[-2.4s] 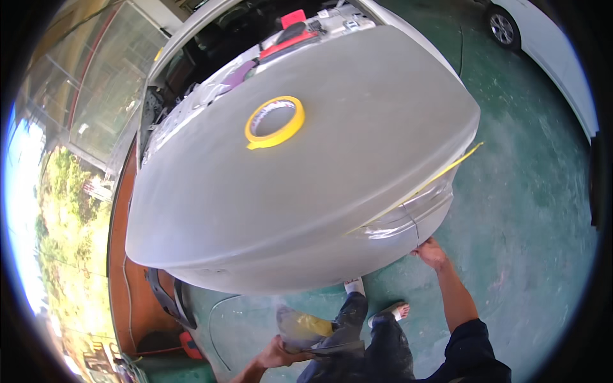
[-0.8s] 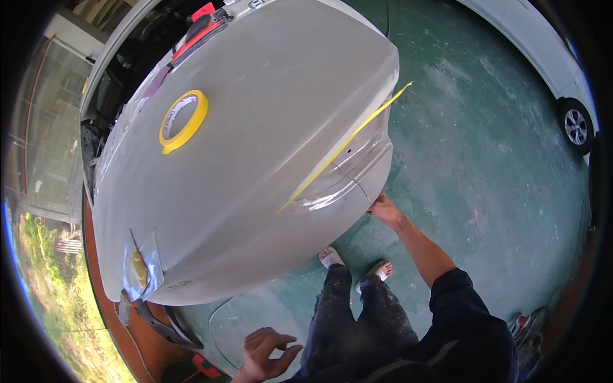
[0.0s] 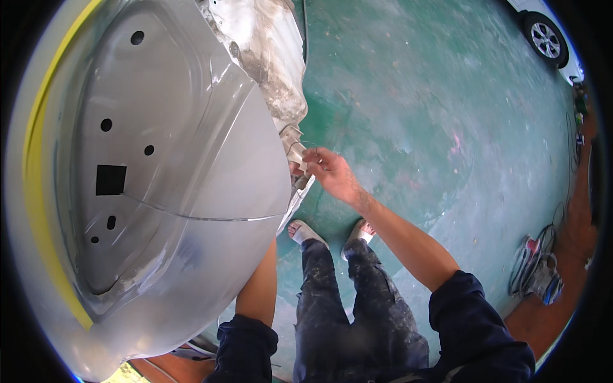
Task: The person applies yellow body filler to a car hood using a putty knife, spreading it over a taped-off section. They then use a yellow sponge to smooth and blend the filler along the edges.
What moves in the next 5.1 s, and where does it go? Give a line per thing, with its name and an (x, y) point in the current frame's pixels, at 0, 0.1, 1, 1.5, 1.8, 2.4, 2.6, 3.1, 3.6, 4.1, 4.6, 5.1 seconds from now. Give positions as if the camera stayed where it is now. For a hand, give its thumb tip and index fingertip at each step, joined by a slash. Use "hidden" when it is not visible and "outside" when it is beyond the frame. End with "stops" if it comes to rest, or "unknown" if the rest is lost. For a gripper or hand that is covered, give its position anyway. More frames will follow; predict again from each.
thin metal wire: (235, 219) (236, 226) (231, 242) (223, 242) (220, 244) (220, 238) (218, 233) (220, 241) (226, 246) (227, 251) (227, 258) (229, 256)
left hand: (292, 164)/(298, 168) (295, 165)/(298, 168) (302, 176)/(304, 170) (294, 204)/(293, 197) (291, 212)/(289, 204) (287, 197)/(288, 203) (285, 198)/(287, 202) (287, 198)/(289, 200) (293, 199)/(294, 202) (286, 195)/(277, 208) (288, 193)/(282, 196) (287, 206)/(290, 200)
right hand: (311, 165)/(306, 156) (308, 156)/(307, 145) (340, 184)/(340, 183) (300, 248)/(298, 241) (289, 241)/(290, 238) (302, 234)/(302, 232) (307, 222)/(307, 217) (300, 202)/(298, 194) (299, 213)/(298, 214) (313, 216)/(313, 213) (311, 231)/(312, 225) (316, 202)/(316, 203)

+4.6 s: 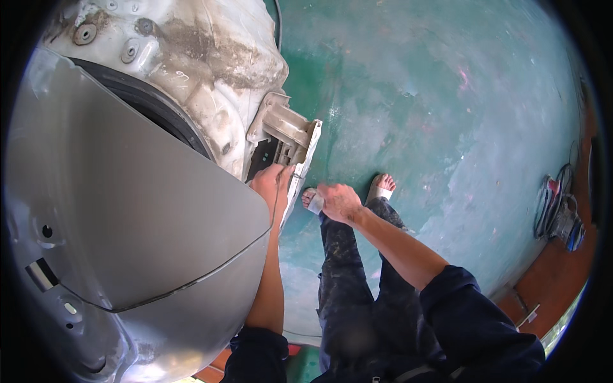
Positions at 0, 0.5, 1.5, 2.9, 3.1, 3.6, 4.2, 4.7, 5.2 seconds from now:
left hand: (287, 169)/(281, 173) (289, 184)/(292, 176) (290, 181)/(288, 178) (295, 182)/(289, 167) (290, 181)/(286, 169) (285, 176)/(282, 162) (285, 172)/(285, 162) (288, 177)/(289, 174) (292, 177)/(294, 176)
right hand: (323, 204)/(324, 196) (322, 173)/(322, 173) (288, 164)/(285, 164) (314, 186)/(304, 188) (322, 173)/(313, 174) (306, 174)/(302, 171) (299, 174)/(300, 173) (303, 175)/(302, 173) (299, 171)/(304, 172)

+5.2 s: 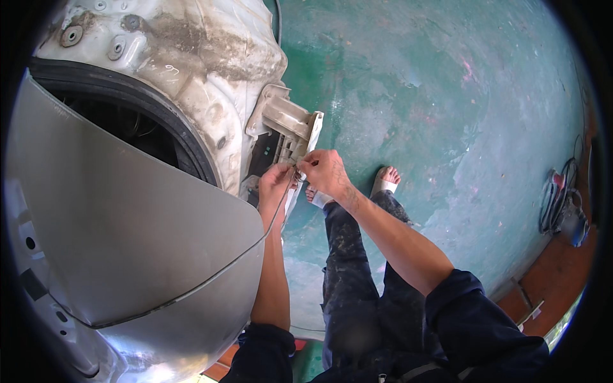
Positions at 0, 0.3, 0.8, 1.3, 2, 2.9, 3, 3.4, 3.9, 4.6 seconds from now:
thin metal wire: (233, 260) (236, 258) (238, 264) (236, 261) (230, 259) (210, 154) (210, 154) hidden hidden hidden
left hand: (293, 171)/(296, 169) (294, 171)/(294, 168) (295, 162)/(296, 162) (296, 180)/(287, 164) (303, 170)/(302, 161) (323, 316)/(319, 312) (320, 325)/(320, 321) outside outside (335, 341)/(339, 329)
right hand: (300, 165)/(306, 166) (296, 167)/(310, 166) (323, 154)/(326, 156) (346, 190)/(346, 192) (346, 196)/(346, 198) (411, 212)/(414, 210) (386, 254)/(392, 247) outside unknown

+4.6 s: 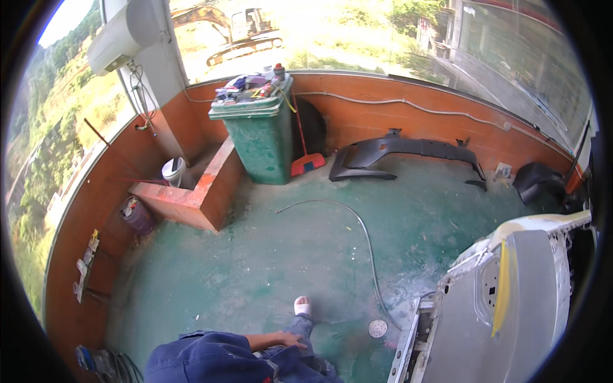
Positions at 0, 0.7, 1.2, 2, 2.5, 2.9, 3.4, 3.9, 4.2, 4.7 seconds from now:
yellow sponge-like spreader: hidden hidden hidden (239, 106) (256, 145) (272, 219) (329, 308) outside hidden hidden
left hand: (307, 348)/(302, 337) (229, 286)/(228, 292) (204, 233)/(205, 244) (208, 116)/(207, 107) (255, 141)/(252, 148) (316, 219)/(309, 232) (434, 327)/(431, 335) unknown
right hand: (354, 331)/(357, 336) (285, 197)/(292, 199) (260, 94)/(265, 91) (240, 101)/(238, 107) (258, 140)/(258, 145) (277, 220)/(281, 220) (336, 307)/(339, 305) outside unknown

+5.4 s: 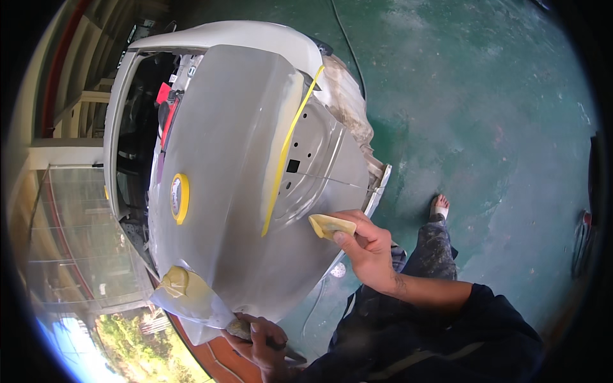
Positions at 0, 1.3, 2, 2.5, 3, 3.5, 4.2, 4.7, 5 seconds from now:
putty knife with yellow filler: (198, 302) (180, 273) (210, 254) (237, 264) (242, 265) (255, 246) (252, 240) (240, 267) (227, 295)
yellow sponge-like spreader: (331, 227) (328, 151) (316, 257) (339, 272) (341, 278) (351, 265) (351, 259) (343, 279) (332, 301)
strip of yellow masking tape: (285, 148) (285, 148) (291, 137) (290, 144) (293, 135) (293, 134) (291, 136) (297, 134) (290, 137)
left hand: (254, 324)/(234, 311) (245, 301)/(228, 300) (289, 280)/(295, 299) (317, 293)/(319, 305) (314, 298)/(311, 307) (329, 284)/(322, 296) (330, 278)/(318, 288) (315, 305)/(316, 314) (301, 338)/(305, 344)
right hand: (337, 233)/(328, 218) (327, 160)/(322, 145) (323, 113)/(316, 92) (319, 100)/(314, 90) (318, 94)/(319, 85) (318, 91)/(323, 90) (325, 97)/(331, 92) (338, 98)/(342, 90) (313, 87)/(317, 81)

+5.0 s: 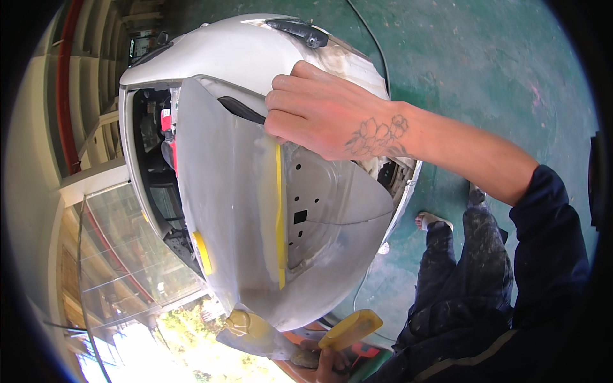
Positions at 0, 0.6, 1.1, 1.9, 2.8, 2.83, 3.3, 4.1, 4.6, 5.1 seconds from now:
putty knife with yellow filler: (257, 336) (268, 329) (240, 345) (205, 344) (211, 334) (212, 334) (220, 334) (218, 329) (215, 327) (197, 329)
yellow sponge-like spreader: (351, 329) (365, 326) (326, 325) (304, 219) (305, 258) (310, 248) (296, 187) (289, 205) (314, 253) (296, 198)
left hand: (321, 363)/(324, 367) (335, 348)/(330, 355) (306, 347)/(289, 338) (234, 349)/(244, 347) (250, 345)/(253, 341) (251, 345)/(253, 341) (258, 346)/(265, 344) (256, 342)/(267, 342) (254, 340)/(264, 339) (236, 343)/(241, 334)
right hand: (295, 134)/(294, 129) (303, 124)/(302, 120) (359, 322)/(339, 307) (319, 227)/(308, 212) (317, 257)/(308, 248) (322, 252)/(314, 240) (306, 206)/(301, 187) (306, 216)/(296, 201) (319, 262)/(313, 246) (306, 221)/(306, 210)

